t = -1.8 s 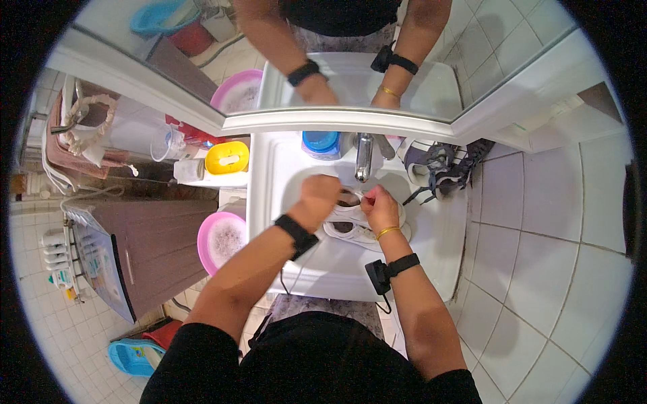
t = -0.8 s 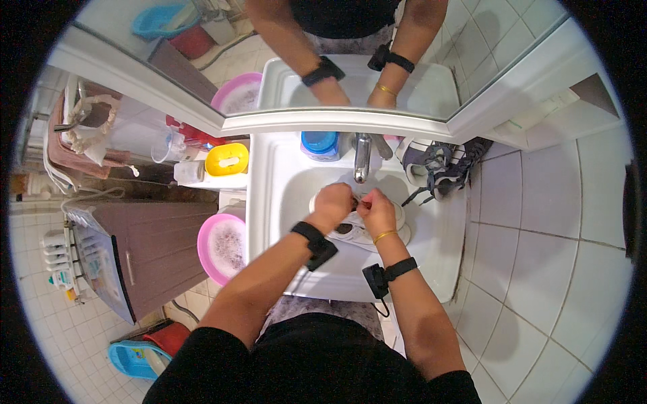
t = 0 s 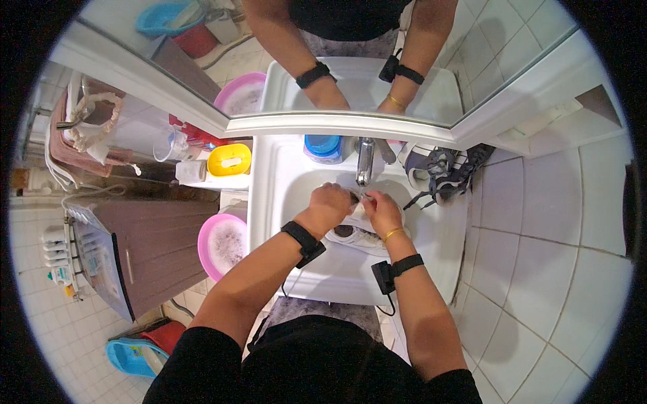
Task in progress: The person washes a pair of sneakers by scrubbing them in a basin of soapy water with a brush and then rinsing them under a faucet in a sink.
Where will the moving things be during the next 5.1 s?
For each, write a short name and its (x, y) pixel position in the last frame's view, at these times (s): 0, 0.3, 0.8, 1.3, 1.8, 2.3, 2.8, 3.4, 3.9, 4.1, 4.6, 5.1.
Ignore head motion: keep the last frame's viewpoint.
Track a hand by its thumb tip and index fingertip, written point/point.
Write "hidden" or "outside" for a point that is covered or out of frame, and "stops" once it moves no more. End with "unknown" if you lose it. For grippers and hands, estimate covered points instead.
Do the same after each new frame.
white sneaker with black sole: (359, 212) (357, 207) (359, 209) (372, 213) (378, 216) (383, 222) (383, 222) (381, 220) stops
pink scrubbing brush: hidden (336, 188) (337, 190) (342, 197) (346, 187) (347, 201) (346, 206) (344, 183) (352, 198) (357, 190) (343, 207) (349, 197)
left hand: (347, 204)/(344, 201) (320, 187)/(328, 186) (324, 198)/(337, 193) (339, 201)/(340, 198) (334, 191)/(347, 181) (340, 210)/(340, 204) (342, 209)/(342, 211) (332, 188)/(333, 186) (344, 204)/(349, 202) (350, 194)/(363, 190) (336, 214)/(338, 210) (338, 205)/(339, 206)
right hand: (363, 203)/(371, 196) (369, 231)/(374, 200) (378, 235)/(389, 204) (381, 231)/(403, 214) (397, 236)/(417, 214) (400, 241)/(421, 223) (398, 238)/(422, 223) (397, 243)/(413, 218) (395, 242)/(409, 216) (396, 244)/(409, 217) (396, 242)/(410, 214) (393, 238)/(411, 214)

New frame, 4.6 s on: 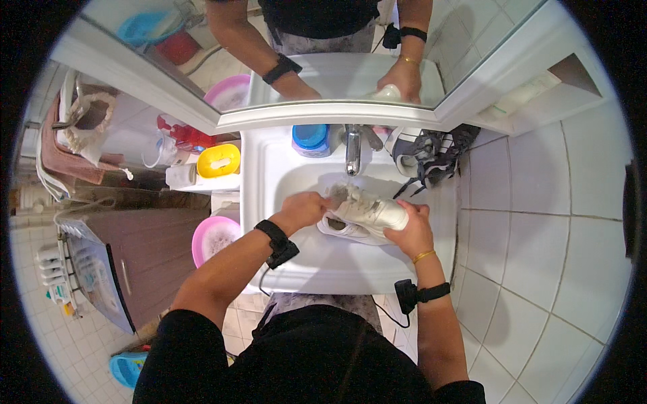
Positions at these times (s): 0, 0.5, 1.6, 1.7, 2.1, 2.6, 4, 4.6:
white sneaker with black sole: (370, 211) (370, 209) (368, 212) (370, 215) (373, 216) (373, 211) (360, 199) (335, 190)
pink scrubbing brush: (334, 200) (339, 190) (335, 195) (336, 191) (338, 183) (347, 190) (332, 187) (303, 181)
left hand: (327, 207)/(329, 204) (329, 199)/(329, 200) (327, 203)/(327, 199) (327, 201)/(326, 195) (335, 188)/(333, 189) (337, 206)/(335, 197) (325, 203)/(322, 194) (296, 200)/(294, 191)
right hand: (389, 230)/(400, 202) (385, 227)/(401, 202) (383, 234)/(399, 208) (385, 235)/(402, 211) (383, 240)/(402, 217) (385, 226)/(402, 208) (360, 206)/(385, 196) (358, 196)/(358, 175)

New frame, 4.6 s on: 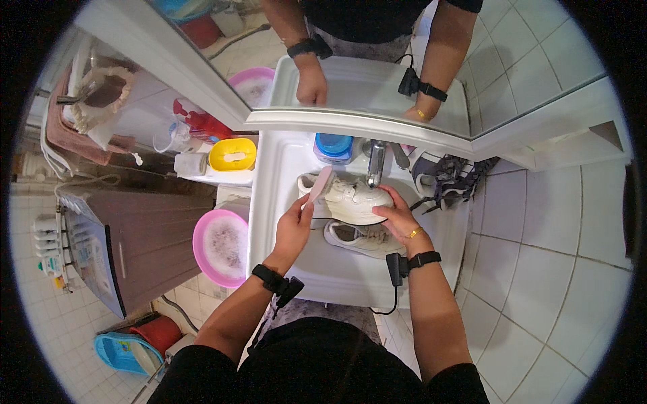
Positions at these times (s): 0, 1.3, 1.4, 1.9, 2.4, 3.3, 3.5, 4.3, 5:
white sneaker with black sole: (351, 199) (356, 201) (351, 198) (355, 216) (349, 221) (350, 212) (354, 214) (347, 202) (352, 205)
pink scrubbing brush: (319, 186) (360, 195) (375, 194) (348, 195) (324, 201) (343, 191) (345, 196) (369, 205) (353, 189)
left hand: (311, 205)/(309, 195) (355, 205)/(362, 189) (359, 206)/(367, 193) (341, 207)/(344, 198) (319, 209)/(320, 204) (333, 210)/(337, 194) (334, 210)/(339, 197) (356, 219)/(367, 204) (350, 201)/(359, 186)
right hand: (374, 208)/(375, 187) (377, 208)/(408, 174) (372, 213)/(401, 174) (372, 229)/(397, 186) (373, 231)/(397, 191) (373, 219)/(371, 200) (371, 207)/(384, 196) (385, 194)/(387, 181) (388, 192)/(392, 180)

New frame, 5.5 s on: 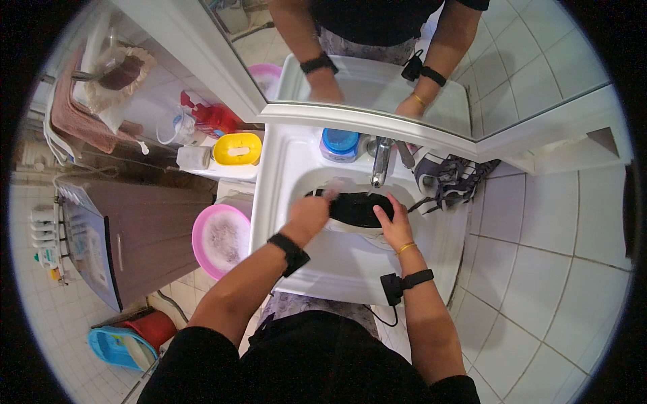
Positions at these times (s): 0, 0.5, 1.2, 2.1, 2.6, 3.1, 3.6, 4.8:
white sneaker with black sole: (352, 208) (347, 209) (367, 214) (390, 230) (379, 231) (379, 232) (378, 231) (363, 228)
pink scrubbing brush: (333, 191) (344, 196) (340, 178) (382, 203) (354, 188) (355, 190) (356, 194) (364, 202)
left hand: (326, 208)/(338, 193) (331, 208)/(337, 195) (338, 192)/(345, 189) (365, 220)/(372, 197) (355, 208)/(354, 188) (351, 207)/(350, 187) (352, 213)/(350, 194) (356, 210)/(362, 200)
right hand: (369, 211)/(388, 193) (356, 238)/(372, 197) (368, 245)/(387, 215) (400, 238)/(402, 229) (394, 243)/(397, 233) (390, 239)/(393, 227) (369, 211)/(375, 201) (363, 247)/(376, 203)

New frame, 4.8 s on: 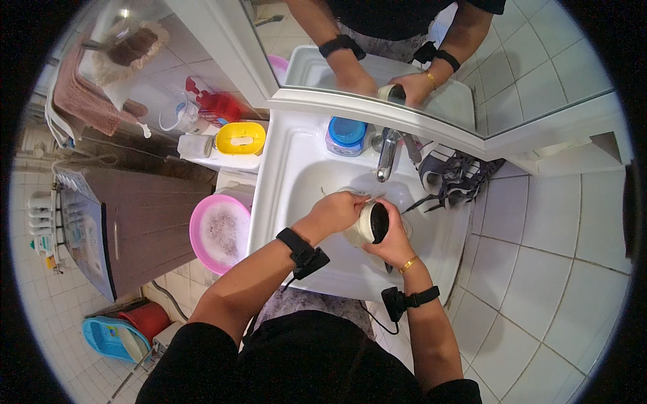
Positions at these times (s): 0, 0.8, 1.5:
white sneaker with black sole: (369, 223) (374, 218) (381, 211)
left hand: (363, 205)/(369, 196) (363, 210)/(369, 186) (354, 225)/(362, 199)
right hand: (367, 243)/(383, 200) (381, 203)/(402, 197) (385, 202)/(404, 199)

